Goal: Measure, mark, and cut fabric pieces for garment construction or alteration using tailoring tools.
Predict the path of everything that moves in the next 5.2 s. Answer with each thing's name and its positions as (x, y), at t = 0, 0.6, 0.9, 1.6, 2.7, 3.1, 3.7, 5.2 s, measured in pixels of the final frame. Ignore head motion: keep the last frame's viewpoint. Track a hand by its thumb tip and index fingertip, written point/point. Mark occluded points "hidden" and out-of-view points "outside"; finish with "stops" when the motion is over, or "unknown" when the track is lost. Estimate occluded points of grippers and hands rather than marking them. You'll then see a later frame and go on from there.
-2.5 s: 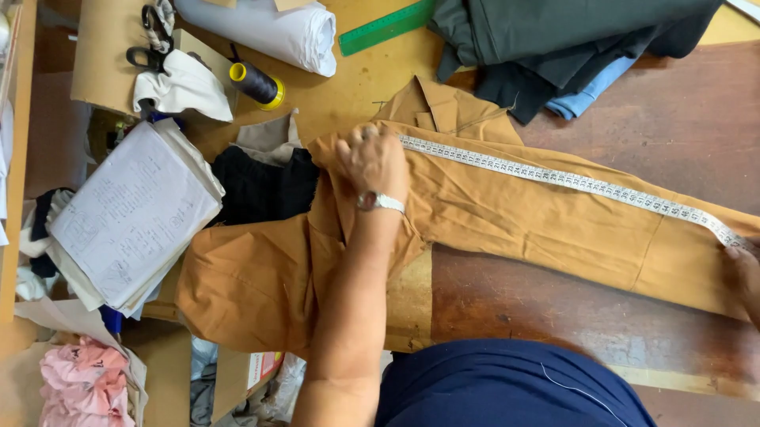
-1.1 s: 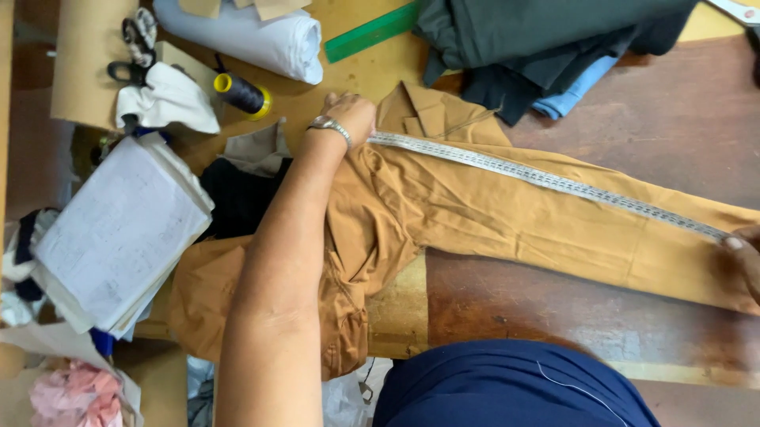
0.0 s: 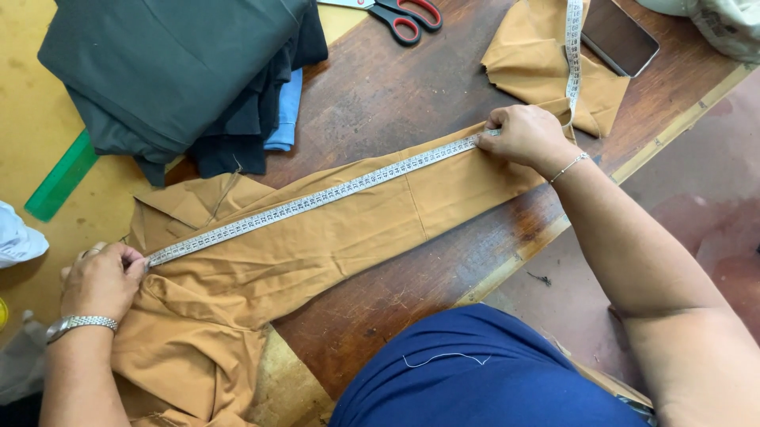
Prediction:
white measuring tape: (380, 177) (385, 170) (398, 162) (500, 125) (492, 131) (433, 155) (497, 130) (448, 152)
tan fabric scrap: (546, 65) (546, 65) (546, 65) (557, 43) (593, 23) stops
left hand: (141, 262)/(135, 267) (444, 210)/(445, 180) (502, 188)/(471, 144) (518, 179)/(485, 130) (516, 183)/(482, 133) (506, 188)/(482, 136) (505, 189)/(481, 136) (518, 175)/(512, 133)
right hand: (483, 137)/(496, 143) (477, 135)/(489, 134) (485, 138)/(495, 122) (620, 91)/(601, 70) (418, 32)/(404, 30) (496, 134)/(499, 126) (540, 150)/(535, 132) (462, 59)/(456, 52)

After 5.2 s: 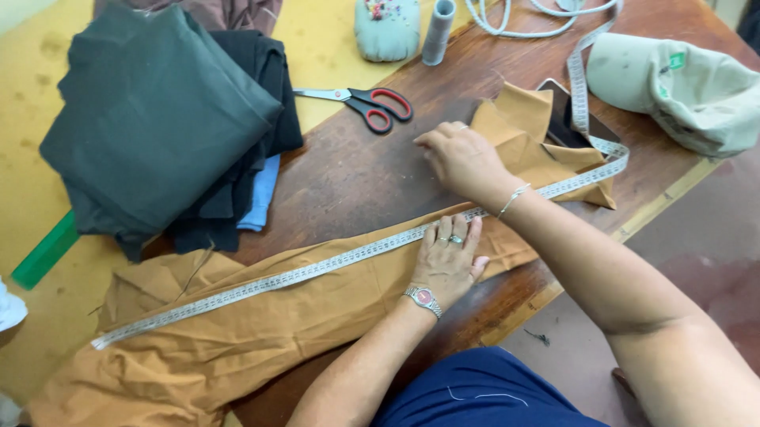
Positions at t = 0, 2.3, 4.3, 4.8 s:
white measuring tape: (416, 235) (292, 240) stops
stack of handwritten papers: (6, 409) outside outside outside
left hand: (484, 261)/(476, 221) outside outside outside

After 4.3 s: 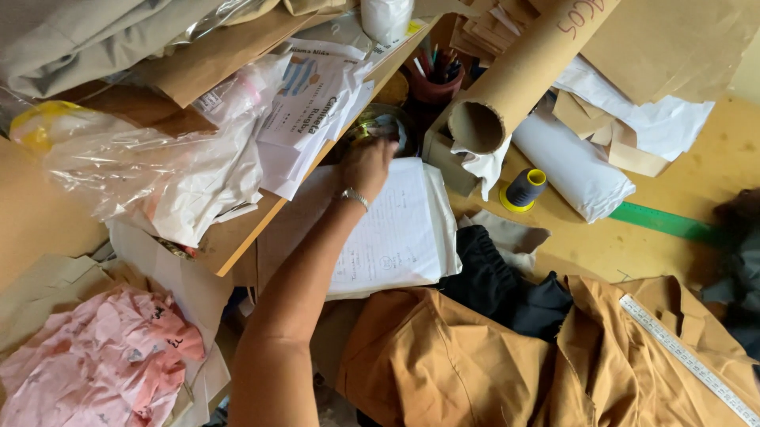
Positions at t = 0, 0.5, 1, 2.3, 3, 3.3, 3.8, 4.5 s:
white measuring tape: (691, 362) (691, 362) (691, 362) (691, 362) (691, 362) (691, 362) (691, 362) outside
left hand: (395, 149)/(385, 145) (367, 122)/(359, 121) (369, 128)/(369, 130) outside outside outside outside outside

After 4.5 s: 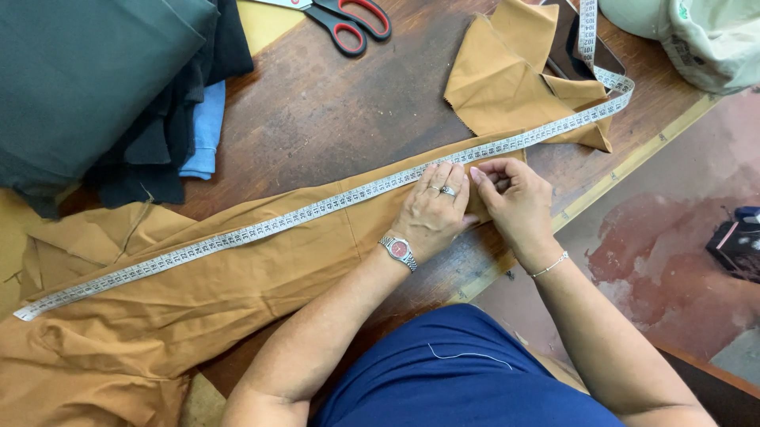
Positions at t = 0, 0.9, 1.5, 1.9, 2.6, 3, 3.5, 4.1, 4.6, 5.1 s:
white measuring tape: (439, 164) (344, 189) (327, 187) (356, 189) (440, 173) (446, 172) (441, 170) stops
pink tailor's chalk: (477, 172) (467, 177) (359, 208) (363, 209) (502, 164) (531, 165) (507, 181) (485, 168) (484, 170) (489, 185)
left hand: (478, 217)/(468, 177) (326, 270)/(271, 246) (167, 256)/(78, 283) (182, 252)/(92, 269) (167, 262)/(73, 286) (339, 231)/(310, 200) (488, 216)/(478, 173) (487, 217)/(478, 174) stops
right hand: (475, 173)/(480, 168) (473, 186)/(459, 169) (369, 228)/(346, 217) (368, 237)/(351, 216) (482, 191)/(486, 167) (514, 182)/(508, 164) (506, 183)/(510, 178) (485, 173)/(486, 165) (486, 177)/(486, 169) (489, 189)/(491, 181)

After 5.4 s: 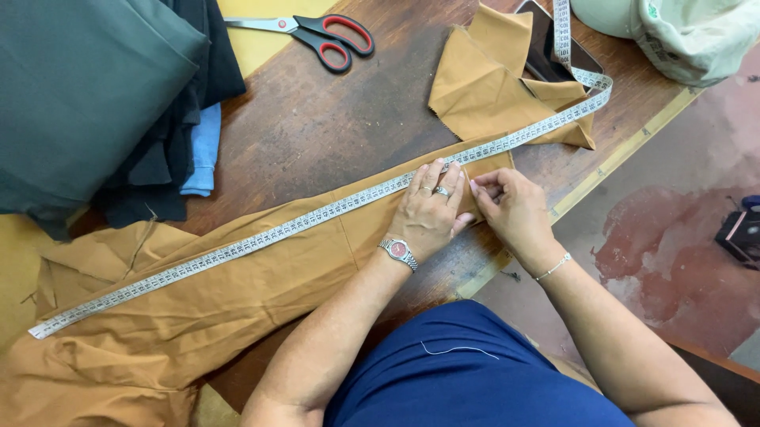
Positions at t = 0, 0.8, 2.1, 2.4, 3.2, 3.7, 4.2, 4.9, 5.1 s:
white measuring tape: (427, 170) (446, 161) (323, 147) (323, 147) (323, 147) (310, 67) (465, 115) (277, 285) (278, 271)
tan long-sleeved garment: (172, 332) (172, 332) (172, 332) (206, 307) (207, 311) (200, 329) stops
pink tailor's chalk: (474, 185) (550, 144) (529, 187) (516, 175) (505, 164) (539, 193) (501, 230) hidden hidden
left hand: (469, 216)/(461, 175) (440, 163)/(441, 159) (449, 189)/(455, 173) (461, 209)/(461, 184) (485, 215)/(486, 170) (384, 72)/(391, 53) (442, 135)/(454, 124) unknown
right hand: (475, 191)/(476, 182) (530, 167)/(531, 150) (501, 199)/(514, 181) (497, 199)/(505, 189) (497, 177)/(508, 173) (542, 179)/(538, 166) (454, 222)/(482, 165) (574, 229)/(573, 223) (495, 278)/(502, 272)

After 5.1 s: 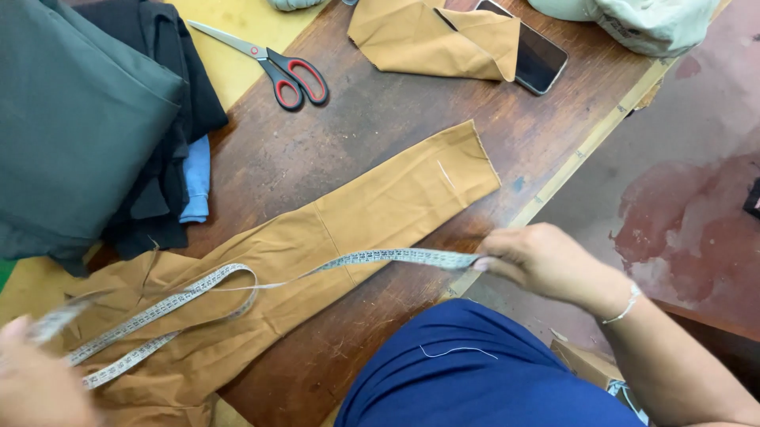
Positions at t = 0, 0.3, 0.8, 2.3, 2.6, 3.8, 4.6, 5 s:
white measuring tape: (273, 286) (203, 263) (211, 265) (207, 265) (203, 265) (195, 264) (202, 262) (207, 261)
pink tailor's chalk: hidden hidden hidden hidden hidden (508, 116) (523, 166) (520, 188)
left hand: (41, 360)/(27, 320) (471, 295)/(446, 252) (447, 201)/(436, 213) (446, 206)/(435, 210) (439, 189)/(428, 197) (422, 158)/(412, 165) (452, 203)/(443, 213) (402, 174)/(392, 189)
right hand: (477, 270)/(485, 264) (440, 297)/(448, 280) (499, 187)/(496, 188) (497, 184)/(499, 183) (492, 170)/(494, 169) (501, 117)/(497, 106) (523, 161)/(525, 151) (517, 189)/(517, 182)

